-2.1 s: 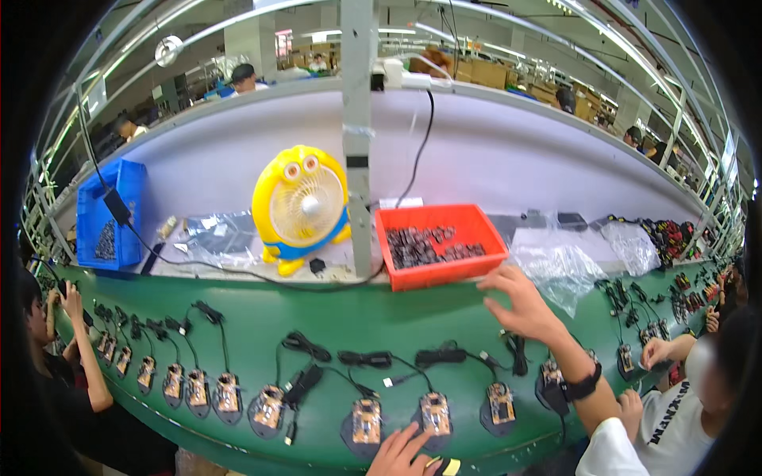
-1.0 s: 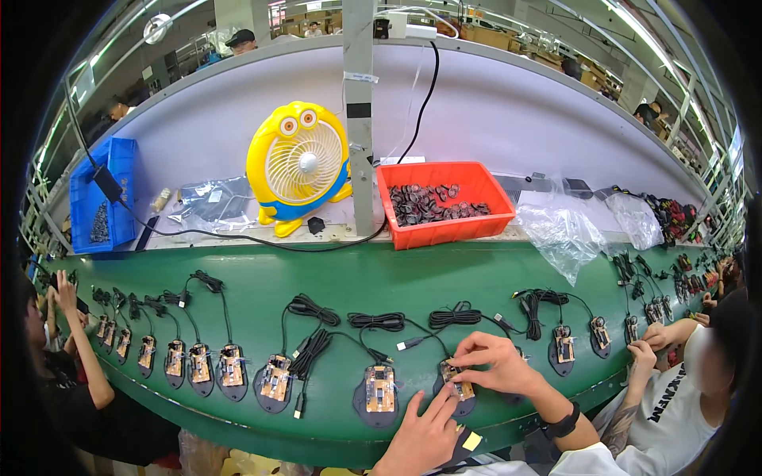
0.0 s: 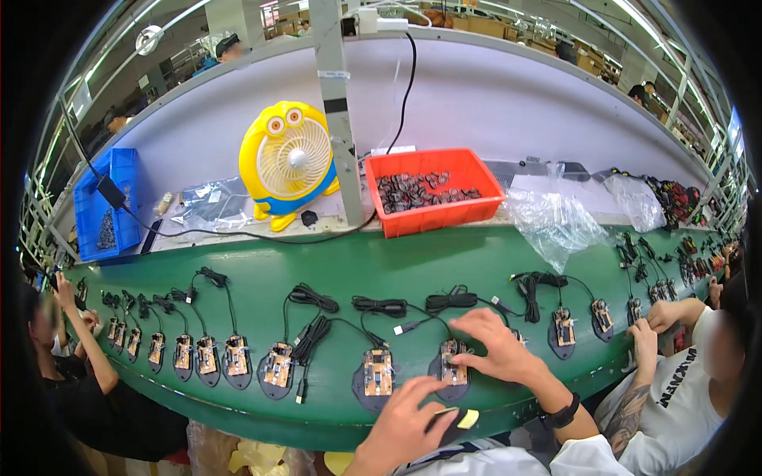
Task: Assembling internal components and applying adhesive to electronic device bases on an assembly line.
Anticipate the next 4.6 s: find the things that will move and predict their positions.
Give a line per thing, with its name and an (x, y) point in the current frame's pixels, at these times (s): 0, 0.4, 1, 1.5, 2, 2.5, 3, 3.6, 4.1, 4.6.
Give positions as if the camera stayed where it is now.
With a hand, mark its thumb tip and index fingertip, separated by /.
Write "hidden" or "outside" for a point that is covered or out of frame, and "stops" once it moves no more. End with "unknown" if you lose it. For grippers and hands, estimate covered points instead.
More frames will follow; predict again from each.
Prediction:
black adhesive pad sheet with yellow backing: (452, 425) (424, 421) (407, 429) (450, 441) (463, 443) (463, 442) (464, 442) (464, 442) (463, 444) (461, 438)
small black adhesive pad: hidden hidden (419, 411) (462, 367) (457, 375) (457, 378) (456, 376) stops
left hand: (454, 415)/(443, 411) (427, 406)/(420, 406) (408, 402)/(399, 417) (453, 443)/(446, 435) (467, 428)/(444, 424) (467, 426)/(445, 422) (466, 426)/(447, 420) (466, 426)/(447, 420) (466, 427)/(446, 421) (461, 433)/(441, 429)
right hand: (456, 367)/(451, 332) (436, 423)/(432, 390) (426, 417)/(426, 410) (471, 361)/(469, 353) (461, 374)/(455, 366) (458, 377)/(455, 369) (462, 370)/(457, 363) (462, 374)/(483, 319) (471, 369)/(484, 322) (479, 354)/(484, 300)

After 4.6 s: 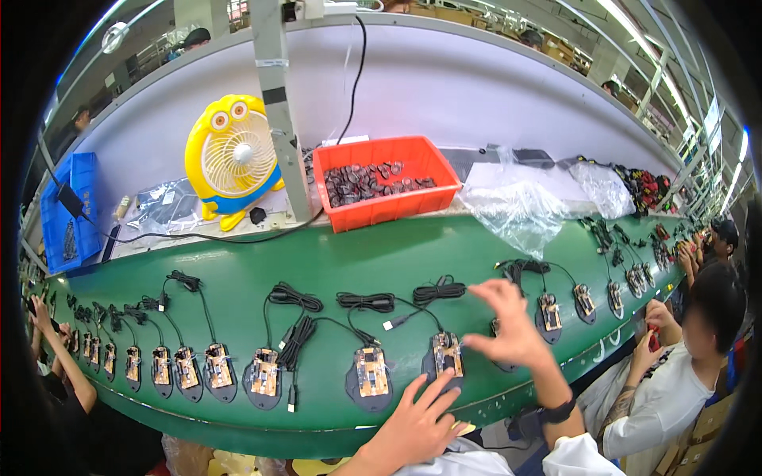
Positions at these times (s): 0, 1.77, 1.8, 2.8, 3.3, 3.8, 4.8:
black adhesive pad sheet with yellow backing: (462, 431) (359, 442) (360, 442) (396, 458) stops
small black adhesive pad: hidden (355, 428) (357, 428) (391, 384) (383, 385) (384, 386) (378, 383)
left hand: (462, 426)/(441, 423) (341, 412)/(335, 428) (342, 411)/(335, 428) (395, 443)/(377, 442) (403, 436)/(378, 432) stops
right hand: (470, 344)/(473, 290) (367, 429)/(363, 421) (368, 429)/(364, 422) (405, 376)/(403, 372) (393, 380)/(395, 375) (391, 381)/(393, 377) (390, 379)/(412, 323)

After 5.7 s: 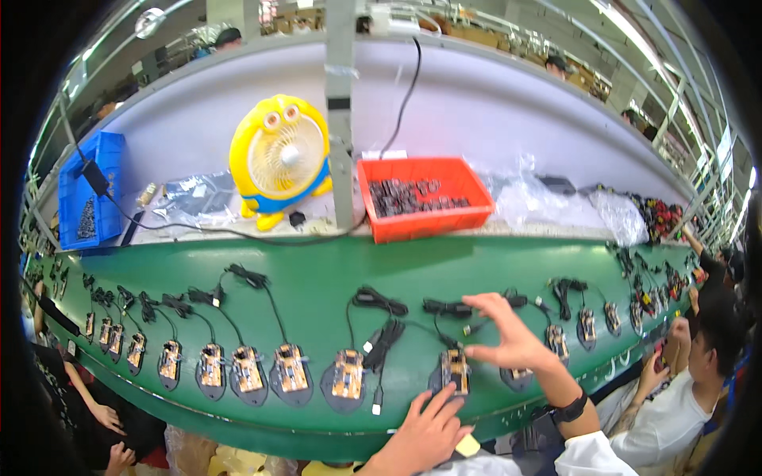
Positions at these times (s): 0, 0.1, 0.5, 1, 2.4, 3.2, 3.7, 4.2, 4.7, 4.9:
black adhesive pad sheet with yellow backing: (463, 449) (459, 449) (455, 449) (450, 448) (429, 443) (384, 444) (377, 443) (386, 452) (397, 450) (395, 451)
black scroll wheel: hidden hidden hidden (452, 302) (459, 361) (459, 361) (459, 361) hidden hidden hidden
small black adhesive pad: hidden hidden hidden hidden hidden hidden (370, 414) (356, 385) stops
left hand: (468, 432)/(450, 425) (456, 439)/(439, 432) (404, 434)/(389, 429) (450, 437)/(434, 426) (420, 424)/(416, 422) (375, 442)/(367, 429) (364, 435)/(341, 448) (376, 451)/(353, 447) (385, 445)/(362, 438) (383, 446)/(360, 439)
right hand: (469, 353)/(466, 301) (470, 282)/(467, 251) (442, 210)/(434, 203) (458, 306)/(446, 289) (435, 418)/(436, 368) (389, 424)/(388, 415) (379, 418)/(379, 409) (380, 384)/(379, 379) (378, 387)/(375, 383) (376, 388)/(374, 384)

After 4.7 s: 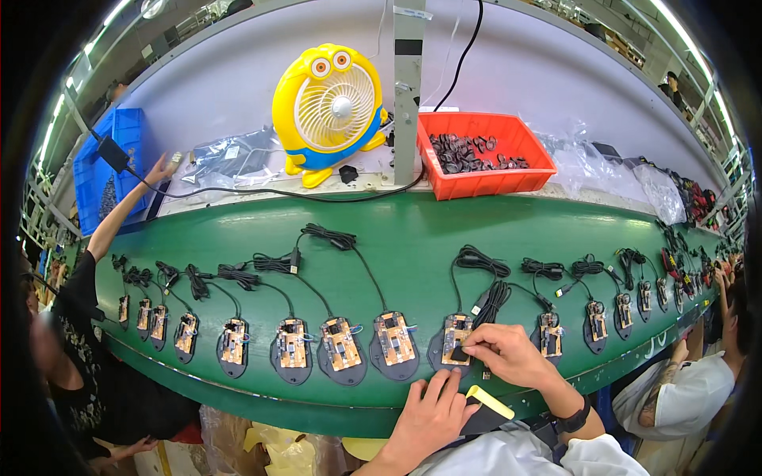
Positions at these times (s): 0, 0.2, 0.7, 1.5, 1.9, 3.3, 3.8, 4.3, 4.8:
black adhesive pad sheet with yellow backing: (486, 412) (484, 413) (485, 411) (486, 410) (484, 411) (461, 401) (486, 411) (487, 408) (479, 406)
wired mouse base with circuit board: (454, 345) (454, 345) (454, 345) (454, 345) (454, 345) (454, 345) (454, 345) (454, 345) (479, 335)
black scroll wheel: hidden hidden hidden hidden hidden (465, 161) (467, 320) (461, 326) hidden
left hand: (473, 407)/(452, 402) (471, 408)/(450, 404) (473, 405)/(450, 399) (476, 403)/(456, 394) (473, 404)/(455, 395) (445, 398)/(430, 383) (479, 406)/(462, 387) (477, 400)/(457, 393) (471, 403)/(447, 396)
right hand: (470, 349)/(467, 345) (469, 349)/(465, 345) (467, 353)/(465, 348) (465, 352)/(469, 338) (462, 344)/(480, 290) (474, 167)/(468, 158) (478, 331)/(467, 316) (468, 335)/(465, 310) (488, 324)/(483, 299)

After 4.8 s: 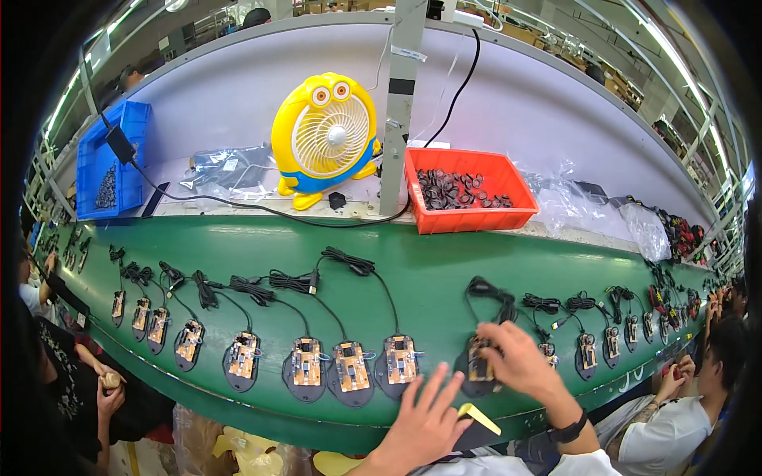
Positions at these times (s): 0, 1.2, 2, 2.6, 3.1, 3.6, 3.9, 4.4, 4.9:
black adhesive pad sheet with yellow backing: (476, 428) (450, 431) (450, 431) (398, 436) (359, 442) (349, 439) (342, 439) (422, 467) (440, 447)
wired mouse base with circuit board: (480, 363) (498, 354) stops
black scroll wheel: hidden (427, 327) (419, 346) stops
small black adhesive pad: hidden hidden hidden hidden hidden hidden (371, 415) (437, 366) (431, 378)
left hand: (469, 426)/(446, 419) (438, 422)/(419, 408) (441, 421)/(421, 410) (377, 429)/(360, 434) (354, 431)/(346, 426) (348, 425)/(344, 424) (342, 419)/(341, 419) (418, 462)/(416, 451) (443, 440)/(424, 427)
right hand: (486, 354)/(483, 330) (436, 335)/(427, 322) (432, 355)/(423, 336) (410, 444)/(404, 406) (386, 437)/(382, 412) (376, 428)/(375, 413) (381, 428)/(375, 419) (451, 354)/(449, 345) (438, 375)/(432, 368)

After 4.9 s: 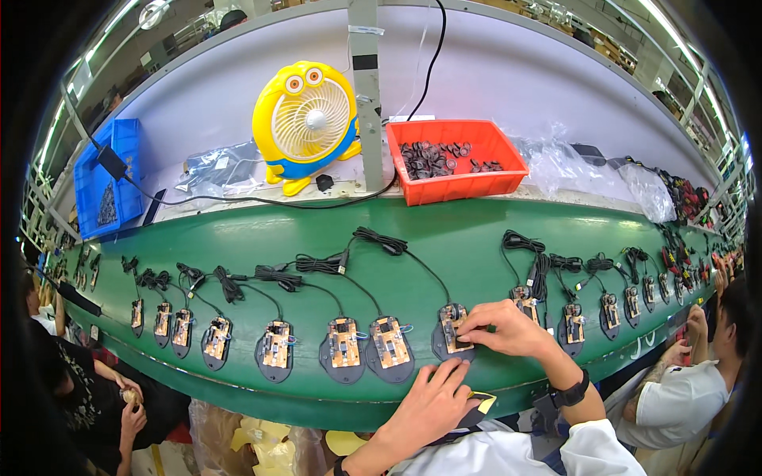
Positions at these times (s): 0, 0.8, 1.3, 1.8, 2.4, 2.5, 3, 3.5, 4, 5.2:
black adhesive pad sheet with yellow backing: (475, 411) (478, 405) (478, 407) (477, 407) (432, 397) (431, 397) (408, 392) (424, 414) (424, 410) (378, 416)
left hand: (476, 403)/(458, 392) (474, 397)/(455, 388) (473, 397)/(455, 387) (474, 396)/(455, 386) (422, 387)/(409, 376) (423, 385)/(412, 373) (395, 387)/(388, 377) (418, 410)/(409, 401) (426, 401)/(403, 397) (376, 396)/(375, 396)
right hand: (466, 338)/(460, 332) (464, 336)/(456, 329) (459, 335)/(468, 280) (470, 344)/(471, 290) (465, 246)/(456, 220) (464, 212)/(455, 193) (438, 166)/(435, 159) (412, 324)/(399, 307) (404, 333)/(389, 304) (392, 408)/(388, 390)

